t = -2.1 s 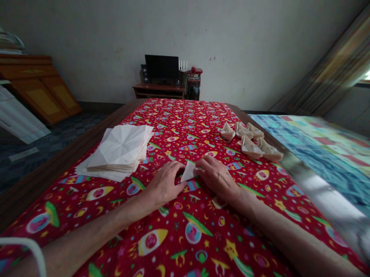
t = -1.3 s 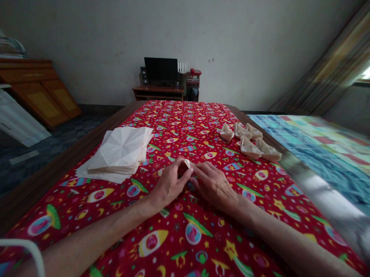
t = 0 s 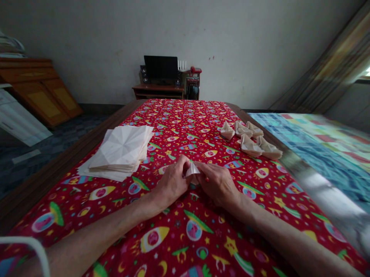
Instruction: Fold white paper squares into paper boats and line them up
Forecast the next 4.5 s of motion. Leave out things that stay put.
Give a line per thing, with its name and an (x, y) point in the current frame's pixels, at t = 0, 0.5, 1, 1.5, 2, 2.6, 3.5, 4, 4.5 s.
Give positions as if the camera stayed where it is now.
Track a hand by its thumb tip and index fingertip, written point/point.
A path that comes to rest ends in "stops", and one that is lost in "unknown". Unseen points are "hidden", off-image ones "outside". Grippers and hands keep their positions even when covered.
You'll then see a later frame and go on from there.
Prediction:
left hand: (190, 173)/(189, 169) (192, 175)/(196, 176) (192, 179)/(201, 168) (191, 177)/(199, 168) (191, 177)/(198, 171) (191, 179)/(190, 182) (189, 172)/(186, 177) (192, 173)/(185, 176) (189, 174)/(183, 173)
right hand: (199, 173)/(195, 171) (205, 176)/(201, 175) (208, 180)/(200, 176) (204, 175)/(201, 174) (205, 177)/(200, 177) (204, 179)/(202, 180) (202, 173)/(204, 176) (198, 173)/(203, 173) (202, 175)/(205, 172)

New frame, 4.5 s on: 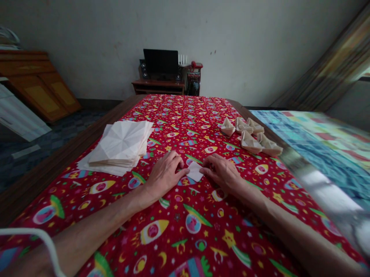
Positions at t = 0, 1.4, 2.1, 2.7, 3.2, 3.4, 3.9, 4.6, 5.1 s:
left hand: (189, 170)/(182, 169) (188, 171)/(188, 172) (187, 165)/(184, 170) (192, 164)/(183, 168) (190, 165)/(184, 165) (187, 166)/(185, 164) (182, 165)/(181, 163) (190, 163)/(187, 168) (193, 163)/(193, 167)
right hand: (202, 170)/(205, 168) (202, 172)/(201, 176) (199, 168)/(202, 174) (194, 166)/(202, 169) (190, 166)/(201, 168) (193, 167)/(200, 167) (196, 169)/(202, 168) (198, 165)/(199, 164) (197, 165)/(199, 172)

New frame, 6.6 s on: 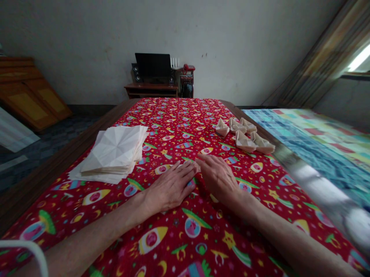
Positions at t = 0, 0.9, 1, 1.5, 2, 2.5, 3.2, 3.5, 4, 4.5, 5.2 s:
white folded paper boat: (196, 167) (189, 168) (188, 168) (188, 167) (191, 166) (187, 162) (191, 170) (191, 173) (195, 176) (195, 178) (197, 174)
left hand: (195, 187)/(199, 171) (180, 184)/(186, 172) (178, 184)/(184, 172) (176, 164)/(179, 159) (180, 156)/(179, 149) (189, 161)/(187, 156) (190, 172)/(190, 169) (191, 172)/(188, 170) (191, 173)/(190, 172) (189, 177)/(186, 175) (195, 169)/(194, 164)
right hand: (201, 171)/(194, 165) (199, 187)/(193, 171) (201, 186)/(194, 171) (202, 170)/(203, 174) (200, 168)/(203, 174) (197, 175)/(198, 180) (193, 173)/(196, 171) (193, 171)/(195, 172) (197, 174)/(197, 177) (201, 177)/(204, 181) (203, 174)/(201, 170)

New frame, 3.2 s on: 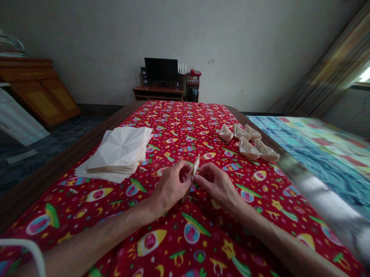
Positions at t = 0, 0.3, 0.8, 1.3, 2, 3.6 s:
white folded paper boat: (193, 174) (193, 178) (196, 181) (196, 183) (199, 179) (243, 141)
right hand: (194, 177)/(198, 175) (195, 175)/(197, 177) (199, 178)/(199, 182) (202, 182)/(205, 186) (205, 179)/(203, 175) (248, 141)/(243, 139)

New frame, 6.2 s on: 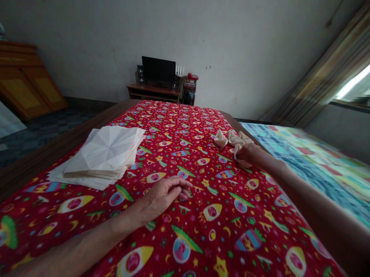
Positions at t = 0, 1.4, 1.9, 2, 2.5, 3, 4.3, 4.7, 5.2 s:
creased white paper square: (106, 148) (106, 148) (106, 148) (106, 148) (107, 145) (107, 146) (149, 152) (181, 172) (190, 178)
left hand: (185, 190)/(191, 188) (184, 191)/(191, 191) (157, 172)/(170, 173) (137, 165)/(144, 157) (119, 169)/(121, 158) (121, 170)/(117, 169) (138, 176)/(137, 182) (188, 198)/(186, 202) (174, 198)/(185, 177)

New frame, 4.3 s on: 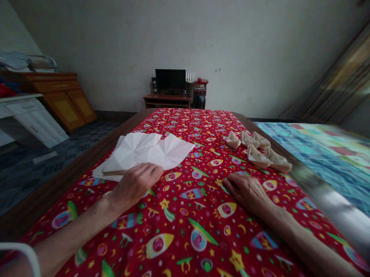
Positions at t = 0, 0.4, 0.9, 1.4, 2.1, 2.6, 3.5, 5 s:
creased white paper square: (166, 153) (195, 170) (204, 176) (204, 184) (203, 176) stops
left hand: (158, 174)/(158, 180) (203, 194)/(201, 199) (190, 195)/(199, 176) (184, 193)/(197, 193) (186, 175)/(187, 161) (192, 175)/(192, 176) (209, 195)/(216, 185) (206, 189)/(205, 173)
right hand: (225, 181)/(230, 188) (213, 196)/(205, 183) (222, 197)/(210, 196) (232, 201)/(224, 204) (219, 172)/(223, 181) (218, 172)/(222, 178) (217, 171)/(221, 177) (209, 189)/(209, 172)

